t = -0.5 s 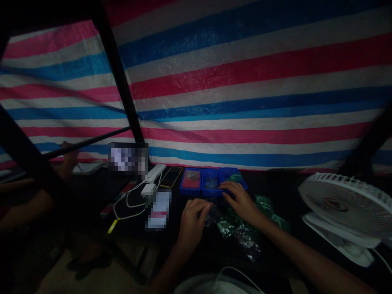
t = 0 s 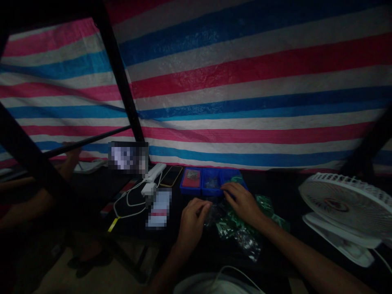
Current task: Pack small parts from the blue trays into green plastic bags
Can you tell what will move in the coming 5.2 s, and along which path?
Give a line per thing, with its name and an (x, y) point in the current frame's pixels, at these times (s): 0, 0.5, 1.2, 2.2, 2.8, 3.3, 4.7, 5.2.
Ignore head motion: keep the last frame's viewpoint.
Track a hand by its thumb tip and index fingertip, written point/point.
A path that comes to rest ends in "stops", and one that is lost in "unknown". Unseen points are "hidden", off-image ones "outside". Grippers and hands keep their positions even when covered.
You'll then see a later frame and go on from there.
left hand: (209, 204)/(214, 205) (207, 205)/(211, 207) (211, 206)/(213, 206) (210, 207)/(211, 207) (210, 211)/(212, 211) (210, 212)/(213, 211) (213, 212)/(215, 214) (210, 210)/(212, 210)
right hand: (226, 193)/(220, 190) (218, 205)/(214, 207) (218, 207)/(217, 210) (216, 208)/(219, 212) (216, 208)/(218, 210) (216, 211)/(218, 212) (215, 211)/(216, 212) (216, 208)/(218, 212)

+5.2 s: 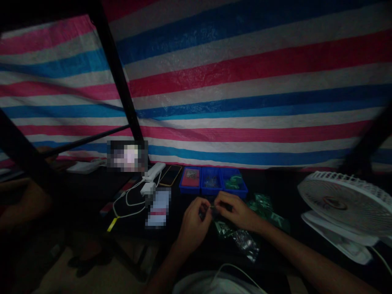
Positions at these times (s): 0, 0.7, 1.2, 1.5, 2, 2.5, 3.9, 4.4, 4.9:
left hand: (209, 210)/(211, 209) (209, 208)/(212, 208) (209, 206)/(211, 207) (210, 207)/(214, 208) (208, 209)/(212, 208) (209, 208)/(210, 206) (207, 205)/(206, 196) (209, 205)/(212, 206) (205, 207)/(208, 200)
right hand: (215, 207)/(217, 211) (215, 206)/(216, 210) (215, 207)/(217, 212) (215, 209)/(217, 213) (214, 209)/(216, 213) (214, 209)/(214, 212) (215, 204)/(215, 204) (217, 201)/(214, 205) (218, 200)/(212, 199)

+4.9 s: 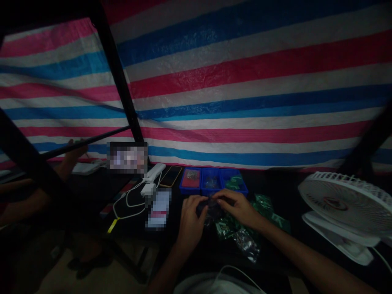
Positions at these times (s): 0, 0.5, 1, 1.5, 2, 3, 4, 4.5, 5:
left hand: (205, 207)/(208, 200) (205, 211)/(209, 203) (205, 210)/(209, 207) (199, 200)/(202, 204) (207, 205)/(208, 197) (210, 207)/(213, 203) (210, 209)/(214, 208) (208, 208)/(210, 202) (203, 205)/(210, 202)
right hand: (218, 200)/(212, 199) (220, 195)/(215, 182) (220, 196)/(214, 183) (216, 204)/(210, 197) (214, 206)/(216, 209) (217, 202)/(212, 201) (216, 203)/(216, 205) (217, 200)/(215, 202) (218, 201)/(214, 199)

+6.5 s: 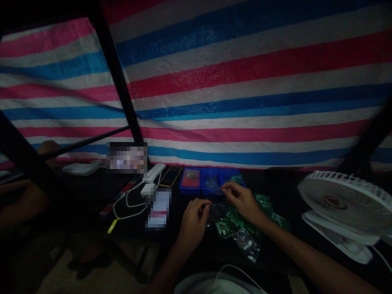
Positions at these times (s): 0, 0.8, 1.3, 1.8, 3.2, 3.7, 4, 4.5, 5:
left hand: (207, 207)/(212, 205) (206, 206)/(211, 206) (213, 217)/(213, 205) (205, 213)/(213, 208) (206, 204)/(208, 207) (207, 207)/(212, 207) stops
right hand: (223, 190)/(221, 191) (220, 194)/(216, 184) (219, 196)/(214, 187) (219, 196)/(215, 188) (215, 206)/(214, 208) (214, 211)/(215, 215) (215, 205)/(217, 211) (215, 206)/(216, 208) (217, 202)/(214, 203)

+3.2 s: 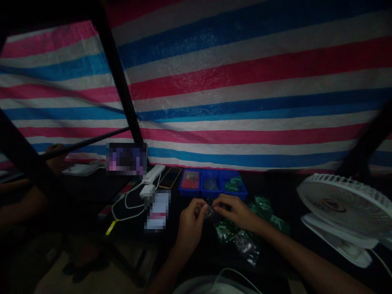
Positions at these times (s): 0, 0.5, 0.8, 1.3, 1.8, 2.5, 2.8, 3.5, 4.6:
right hand: (214, 208)/(213, 210) (213, 213)/(215, 217) (214, 208)/(217, 213) (215, 208)/(215, 210) (216, 204)/(213, 205) (218, 200)/(213, 200) (216, 204)/(213, 201) (216, 204)/(213, 203) (215, 204)/(216, 205)

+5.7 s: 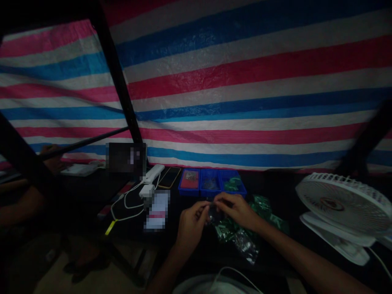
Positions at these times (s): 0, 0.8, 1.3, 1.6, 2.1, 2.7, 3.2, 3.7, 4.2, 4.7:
left hand: (209, 208)/(212, 206) (207, 206)/(212, 206) (207, 207)/(213, 206) (206, 207)/(213, 205) (204, 206)/(206, 196) (206, 209)/(209, 203) (212, 218)/(213, 209) (209, 216)/(213, 207) (207, 216)/(212, 207) (207, 209)/(210, 207)
right hand: (217, 203)/(214, 205) (217, 203)/(214, 203) (218, 202)/(217, 203) (218, 202)/(219, 204) (219, 200)/(211, 198) (219, 202)/(212, 187) (219, 201)/(212, 188) (219, 201)/(213, 186) (219, 203)/(211, 188) (216, 209)/(211, 203)

